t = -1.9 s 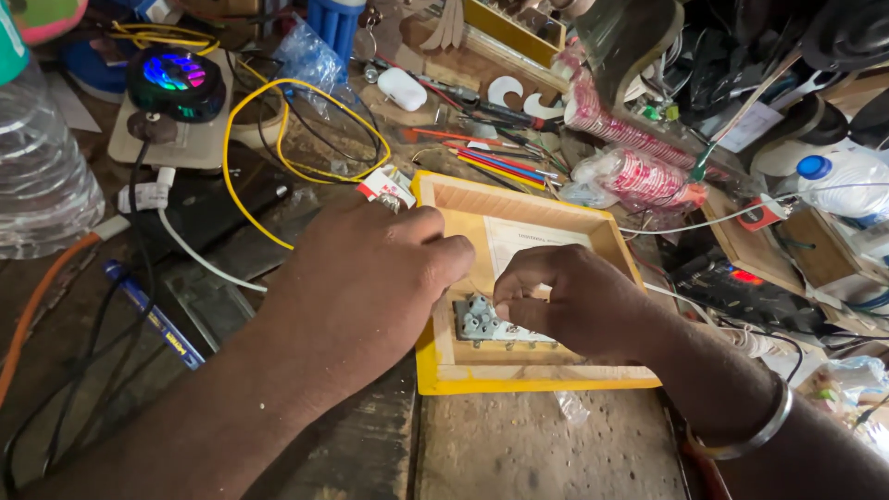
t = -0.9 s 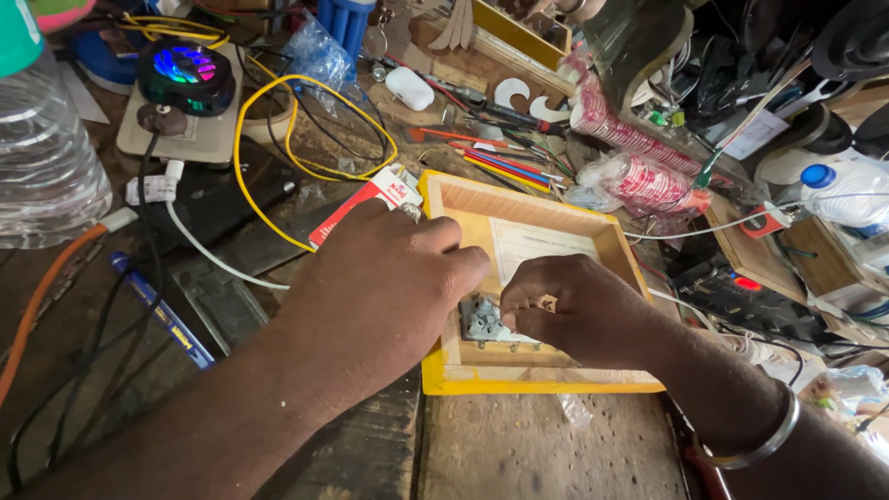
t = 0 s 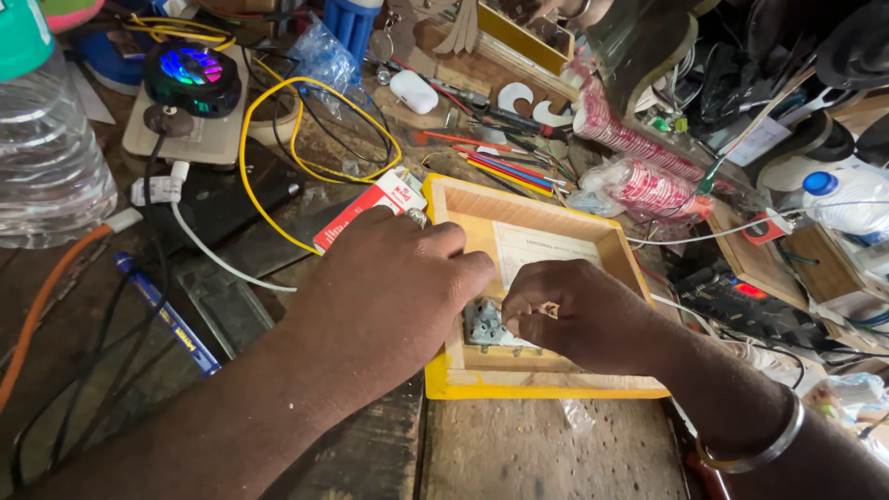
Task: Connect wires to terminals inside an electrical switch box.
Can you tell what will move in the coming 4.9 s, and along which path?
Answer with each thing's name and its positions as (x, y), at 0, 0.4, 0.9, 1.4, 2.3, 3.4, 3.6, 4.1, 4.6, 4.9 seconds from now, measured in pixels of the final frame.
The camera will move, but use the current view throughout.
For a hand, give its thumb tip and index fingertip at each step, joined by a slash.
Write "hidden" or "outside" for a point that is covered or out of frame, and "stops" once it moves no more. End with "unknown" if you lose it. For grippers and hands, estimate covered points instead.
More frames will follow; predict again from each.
short thin wire: (503, 318) (506, 323) (507, 323) (505, 326) (520, 333) (515, 329) (517, 329) (517, 332) (527, 327) (530, 334)
left hand: (450, 308)/(457, 288) (452, 310)/(459, 291) (456, 308)/(462, 297) (456, 311)/(460, 306) stops
right hand: (515, 327)/(514, 324) (521, 332)/(516, 328) (520, 335)/(520, 329) (521, 337)/(518, 332) (535, 351)/(532, 337) (535, 347)/(537, 336) (534, 344)/(540, 332) (534, 350)/(536, 337) (545, 335)/(543, 323) (548, 351)/(535, 330)

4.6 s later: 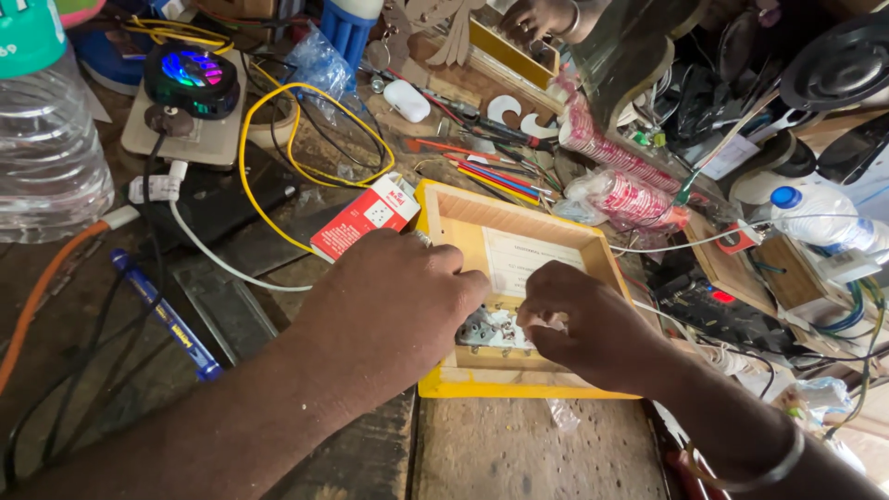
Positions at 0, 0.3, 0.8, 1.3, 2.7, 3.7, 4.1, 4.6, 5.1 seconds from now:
right hand: (533, 335)/(532, 324) (536, 350)/(525, 330) (527, 351)/(526, 341) (525, 346)/(526, 334) (525, 342)/(524, 328) (522, 348)/(522, 331) (524, 345)/(523, 330) (537, 328)/(533, 317) (522, 349)/(520, 331)

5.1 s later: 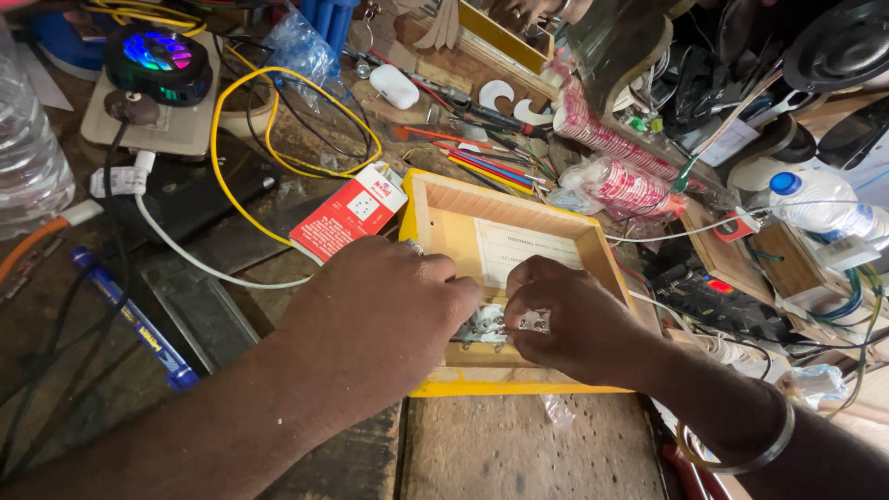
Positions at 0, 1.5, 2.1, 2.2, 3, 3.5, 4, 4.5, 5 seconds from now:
short thin wire: (503, 325) (533, 328) (532, 327) (532, 328) (534, 321) (533, 327) (542, 325) (547, 326) (551, 324)
left hand: (437, 326)/(444, 316) (447, 322)/(450, 310) (467, 321)/(454, 318) (468, 322)/(455, 319) (476, 303)/(470, 303) (466, 312)/(464, 309) (462, 314)/(465, 311) stops
right hand: (517, 345)/(515, 326) (550, 337)/(547, 325) (542, 344)/(538, 332) (541, 345)/(537, 333) (543, 341)/(541, 332) (549, 345)/(550, 335) (554, 338)/(556, 330) (558, 338)/(561, 330) (561, 334)/(564, 327)

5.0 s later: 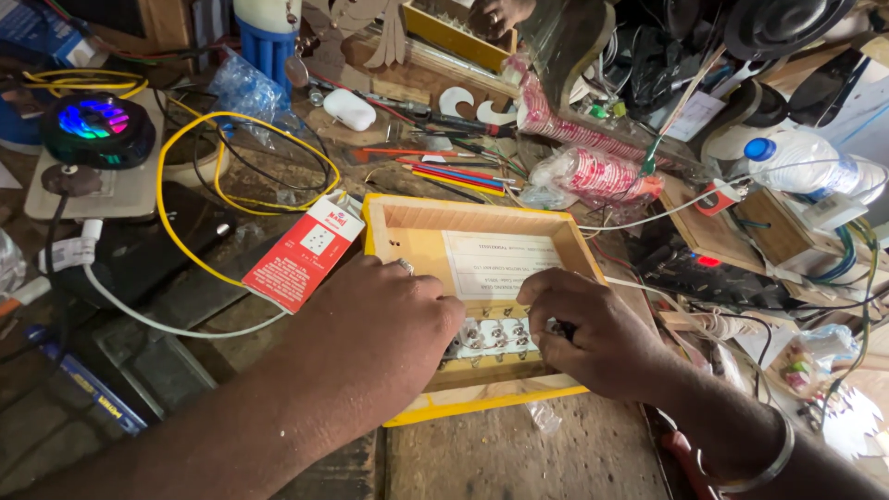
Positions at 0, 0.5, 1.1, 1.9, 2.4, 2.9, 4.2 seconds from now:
short thin wire: (525, 336) (528, 335) (524, 335) (507, 336) (499, 338) (507, 338) (494, 339)
right hand: (541, 341)/(543, 335) (550, 340)/(547, 335) (543, 340)/(545, 335) (531, 348)/(528, 336) (522, 349)/(517, 334) (526, 345)/(520, 330) (515, 347)/(513, 335)

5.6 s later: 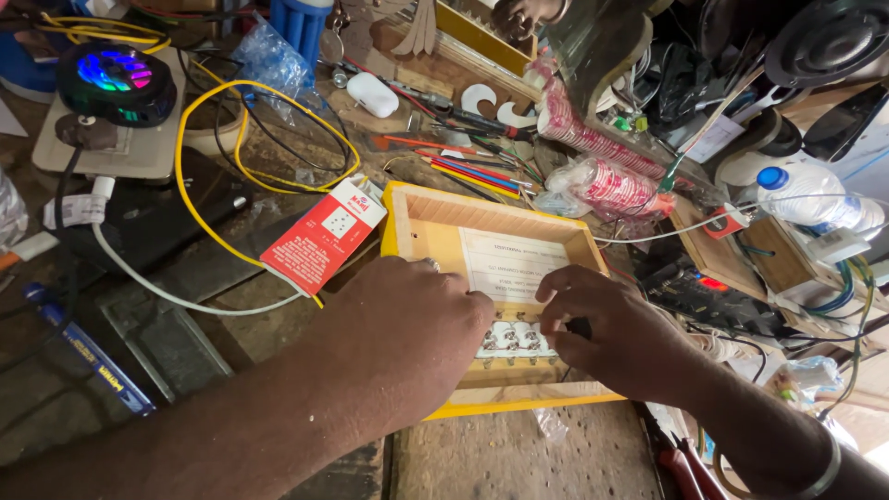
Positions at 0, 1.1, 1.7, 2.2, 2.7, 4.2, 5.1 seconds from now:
right hand: (554, 338)/(552, 330) (549, 349)/(547, 338) (548, 347)/(544, 334) (548, 345)/(544, 338) (548, 342)/(546, 338) (572, 403)/(554, 352) (565, 402)/(552, 346)

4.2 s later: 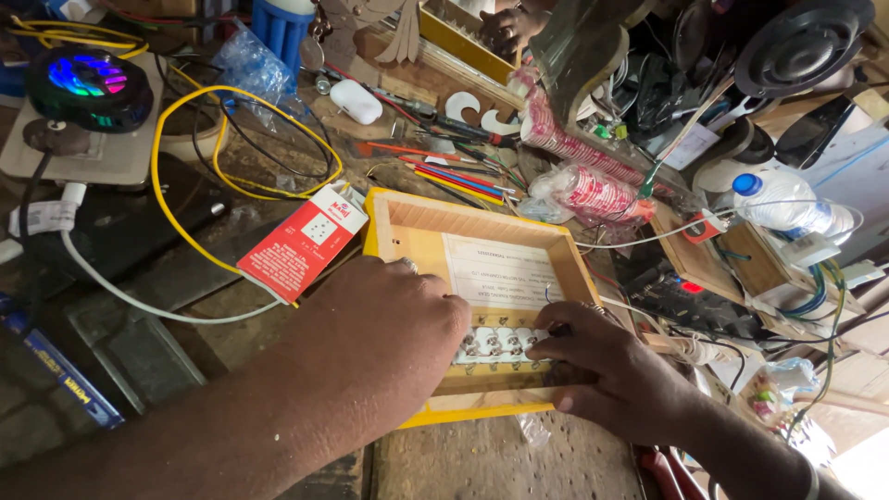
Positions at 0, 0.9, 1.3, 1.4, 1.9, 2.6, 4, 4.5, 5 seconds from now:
right hand: (556, 406)/(539, 355) (549, 405)/(537, 349) (550, 405)/(534, 347) (551, 405)/(532, 347) (549, 403)/(532, 348) (544, 354)/(547, 343) (534, 356)/(529, 343) (553, 344)/(547, 334) (533, 357)/(529, 345)

